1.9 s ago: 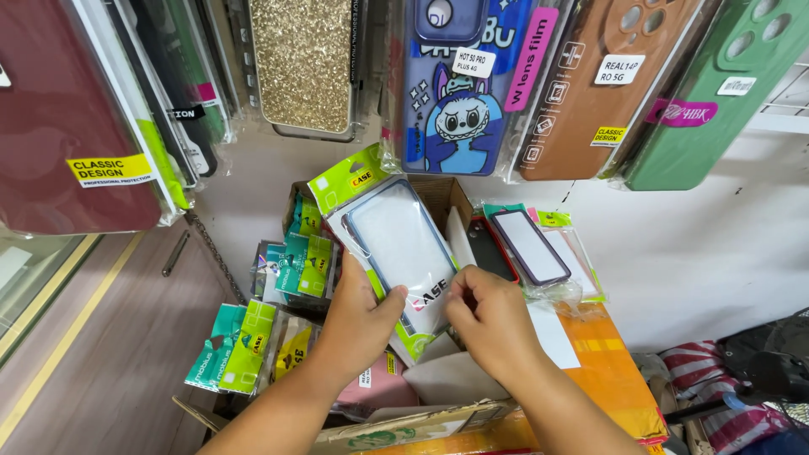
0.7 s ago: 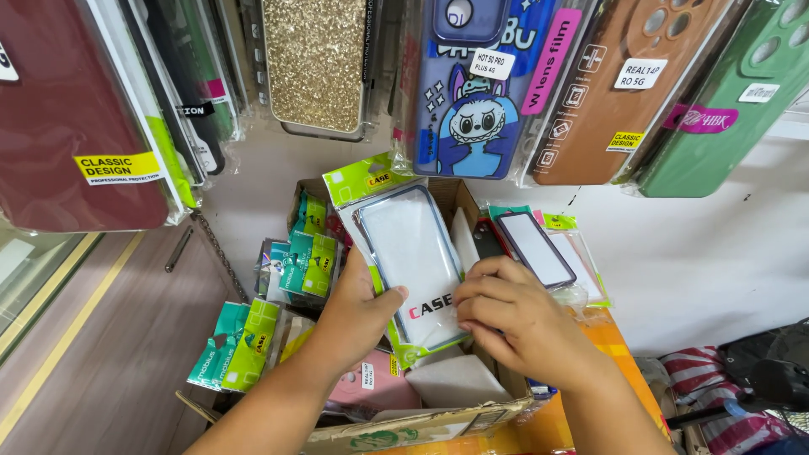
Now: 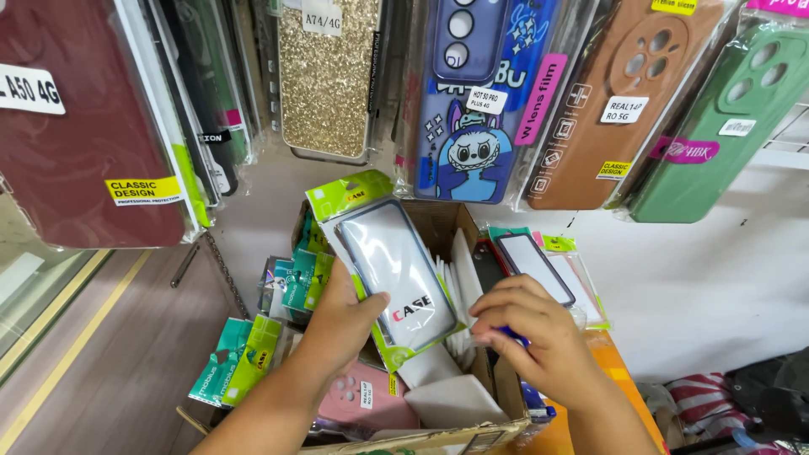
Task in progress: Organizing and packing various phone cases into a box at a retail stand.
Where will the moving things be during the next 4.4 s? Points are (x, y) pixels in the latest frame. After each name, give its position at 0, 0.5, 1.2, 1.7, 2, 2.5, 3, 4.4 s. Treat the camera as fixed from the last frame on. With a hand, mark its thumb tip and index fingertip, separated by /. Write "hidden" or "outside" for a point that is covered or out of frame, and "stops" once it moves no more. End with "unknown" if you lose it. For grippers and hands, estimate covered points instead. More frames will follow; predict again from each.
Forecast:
blue-rimmed clear phone case: (394, 274) (411, 291) (400, 285) (388, 270) (387, 273) (390, 276) (409, 305) (394, 288)
green-edged CASE packaging sleeve: (389, 268) (406, 289) (395, 283) (380, 270) (381, 272) (385, 276) (369, 259) (401, 297)
white foam insert: (394, 274) (411, 292) (400, 284) (387, 269) (386, 272) (389, 276) (408, 305) (394, 289)
left hand: (387, 296)/(371, 244) (401, 318)/(390, 250) (394, 312)/(383, 251) (374, 278)/(363, 251) (373, 271)/(372, 254) (378, 280)/(382, 259) (354, 263)/(353, 249) (391, 280)/(397, 266)
right hand: (480, 340)/(479, 333) (437, 358)/(439, 335) (434, 355)/(426, 350) (449, 340)/(439, 328) (439, 324)/(437, 307) (441, 323)/(441, 315) (457, 362)/(458, 350) (400, 286)/(425, 233)

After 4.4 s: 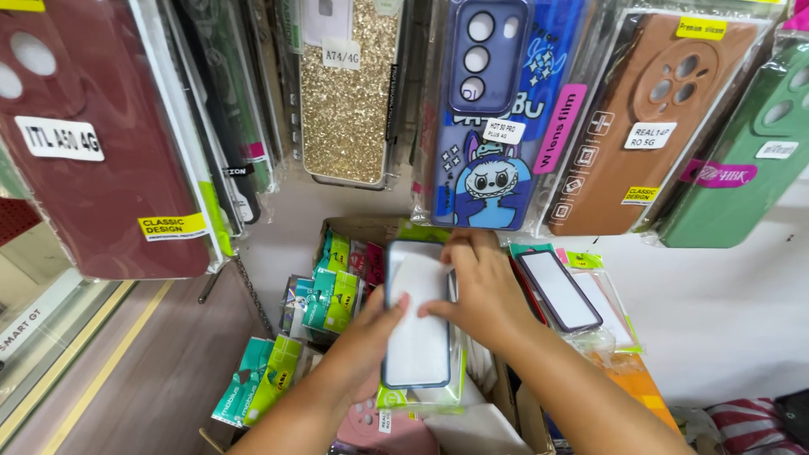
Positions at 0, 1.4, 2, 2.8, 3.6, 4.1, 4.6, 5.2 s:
blue-rimmed clear phone case: (417, 313) (380, 291) (410, 299) (579, 286) (562, 295) stops
green-edged CASE packaging sleeve: (423, 322) (374, 293) (404, 295) (574, 290) (562, 299) (559, 285) stops
white foam insert: (417, 316) (483, 306) (477, 368) stops
pink silicone phone case: (383, 427) (383, 427) (383, 427) (383, 427) (383, 427) (383, 427) (393, 354) (405, 291)
clear sleeve with yellow header: (383, 425) (383, 425) (383, 425) (383, 425) (383, 425) (383, 425) (391, 353) (406, 284)
left hand: (413, 305)/(420, 290) (353, 280)/(357, 260) (378, 279)/(380, 250) (568, 242)/(562, 246) (555, 249)/(534, 244) (375, 248)/(374, 240) (343, 263)/(333, 245) (418, 305)/(397, 248)
right hand: (423, 312)/(448, 258) (493, 270)/(497, 256) (455, 296)/(454, 275) (573, 273)/(576, 273) (568, 263)/(577, 255) (389, 392)/(361, 340) (385, 341)/(391, 325) (432, 264)/(425, 262)

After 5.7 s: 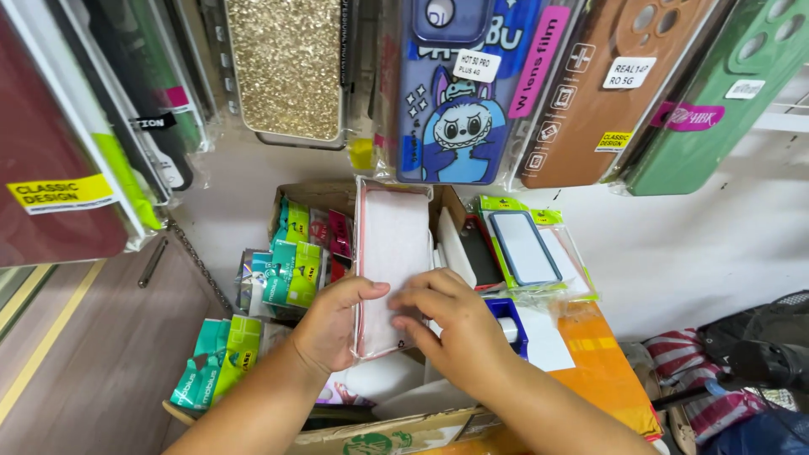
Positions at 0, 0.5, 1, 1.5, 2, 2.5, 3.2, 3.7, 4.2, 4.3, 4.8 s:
pink silicone phone case: (392, 268) (399, 268) (374, 263) (378, 271) (504, 319) (398, 267) (409, 274) (398, 268) (336, 241) (322, 239) (315, 235)
clear sleeve with yellow header: (392, 263) (399, 264) (370, 256) (374, 266) (338, 248) (404, 286) (403, 295) (387, 281) (320, 257) (309, 255) (301, 252)
white foam insert: (393, 268) (399, 268) (375, 262) (377, 270) (508, 308) (398, 263) (414, 280) (418, 275) (492, 327) (473, 351) (396, 371)
left hand: (377, 285)/(403, 272) (384, 294)/(405, 265) (359, 262)/(398, 251) (351, 248)/(404, 254) (312, 236)/(317, 233) (393, 313)/(400, 252) (400, 317)/(416, 261) (375, 269)/(400, 233) (340, 278)/(326, 212) (330, 274)/(310, 209) (321, 273)/(290, 205)
right hand: (398, 327)/(396, 306) (409, 326)/(412, 312) (418, 373)/(413, 363) (412, 348)/(410, 324) (593, 385)/(605, 375) (421, 371)/(417, 339) (425, 278)/(456, 239) (449, 269)/(453, 231) (519, 319)/(532, 282) (496, 346)/(491, 324) (415, 328)/(401, 277)

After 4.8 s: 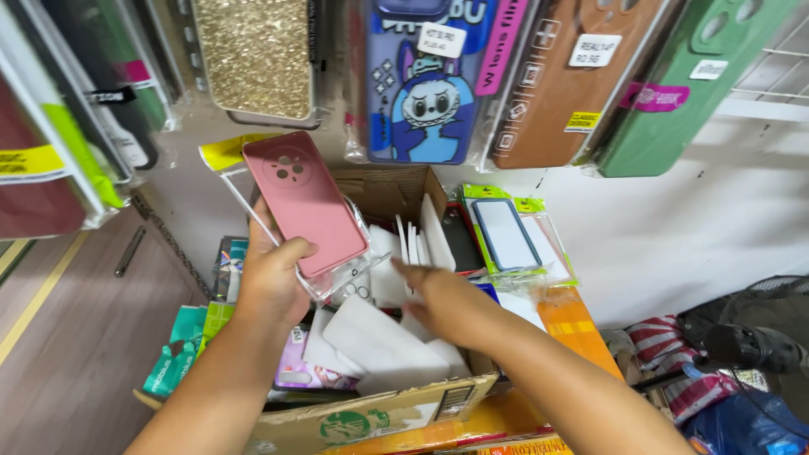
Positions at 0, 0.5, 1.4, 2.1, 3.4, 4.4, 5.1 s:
blue-rimmed clear phone case: (504, 235) (504, 235) (521, 250) (519, 242) stops
green-edged CASE packaging sleeve: (502, 233) (502, 233) (521, 250) (517, 240) stops
pink silicone phone case: (305, 205) (530, 214) (561, 253) (558, 251) (564, 238) stops
clear sleeve with yellow header: (291, 221) (516, 214) (562, 257) (559, 256) (566, 244) stops
black-rimmed clear phone case: hidden hidden hidden hidden (357, 214) (396, 251) (403, 255)
clear plastic sleeve with barcode: hidden hidden hidden hidden (357, 211) (394, 247) (400, 250)
left hand: (313, 248)/(284, 181) (470, 249)/(470, 189) (505, 274)/(523, 258) (499, 253)/(514, 225) (359, 233)/(324, 182) (403, 274)/(430, 233) (411, 263)/(424, 235)
right hand: (406, 306)/(393, 257) (501, 221)/(499, 189) (557, 238)/(555, 218) (555, 220)/(570, 205) (376, 181)/(373, 169) (405, 318)/(421, 309) (409, 338)/(427, 332)

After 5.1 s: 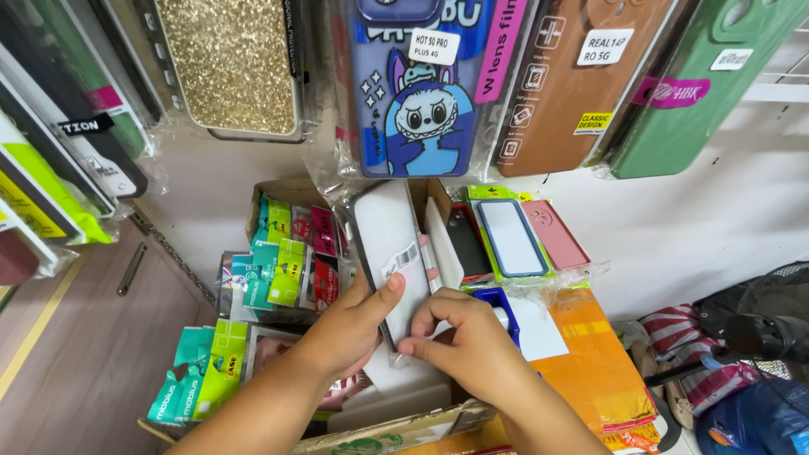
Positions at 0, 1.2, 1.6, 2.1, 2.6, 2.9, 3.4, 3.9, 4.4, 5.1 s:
black-rimmed clear phone case: (392, 263) (388, 259) (370, 258) (372, 262) (454, 294) (381, 264) (395, 299) (401, 311) (371, 278) (324, 235)
clear plastic sleeve with barcode: (388, 258) (381, 253) (364, 253) (363, 253) (332, 247) (339, 258) (388, 295) (399, 304) (365, 278) (317, 233)
white foam insert: (393, 263) (387, 259) (370, 258) (372, 261) (455, 287) (382, 264) (395, 299) (401, 313) (423, 310) (407, 335)
left hand: (399, 271)/(413, 240) (410, 311)/(429, 271) (397, 300)/(416, 260) (363, 245)/(400, 255) (345, 250)/(339, 235) (373, 308)/(404, 257) (373, 341)/(422, 295) (407, 319)/(427, 312) (361, 267)/(407, 275) (322, 251)/(330, 227)
right hand: (402, 348)/(421, 340) (442, 315)/(459, 322) (455, 318)/(459, 298) (415, 330)/(414, 309) (520, 336)/(538, 328) (422, 335)/(431, 324) (408, 317)/(416, 218) (414, 308)/(434, 239) (471, 301)/(496, 297) (409, 301)/(400, 261)

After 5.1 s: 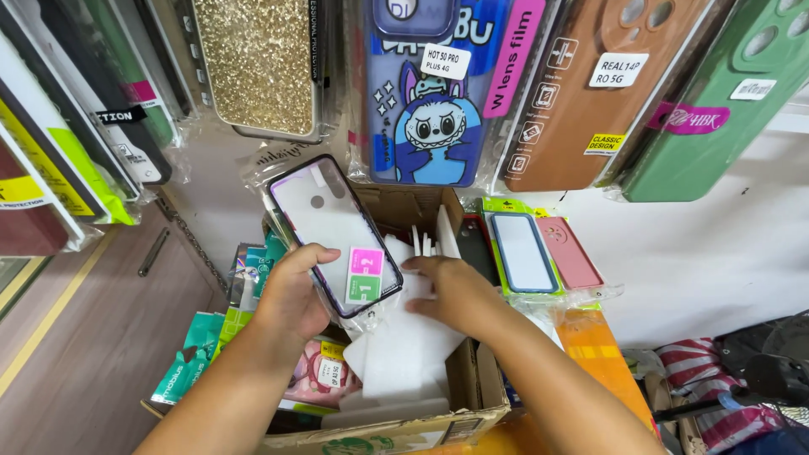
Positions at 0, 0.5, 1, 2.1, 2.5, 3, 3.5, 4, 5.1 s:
black-rimmed clear phone case: (334, 236) (440, 261) (476, 252) (473, 240) (473, 240) (473, 240) (473, 240) (473, 240) hidden
clear plastic sleeve with barcode: (327, 234) (429, 261) (474, 249) (471, 237) (471, 237) (471, 237) (471, 237) (471, 237) hidden
bunch of white foam sheets: (399, 367) (399, 367) (399, 367) (399, 344) (398, 293) (365, 280) (341, 254) (379, 266) (396, 280)
left hand: (331, 252)/(341, 229) (391, 283)/(390, 244) (380, 281)/(382, 259) (396, 326)/(397, 271) (374, 257)/(367, 218) (388, 269)/(360, 219) (319, 235)/(301, 204) (382, 254)/(368, 221) (397, 309)/(402, 259)
right hand: (413, 308)/(407, 268) (440, 242)/(437, 225) (475, 246)/(495, 217) (425, 277)/(420, 265) (426, 283)/(421, 263) (432, 257)/(430, 210) (436, 309)/(425, 280) (434, 283)/(432, 251) (454, 241)/(449, 227)

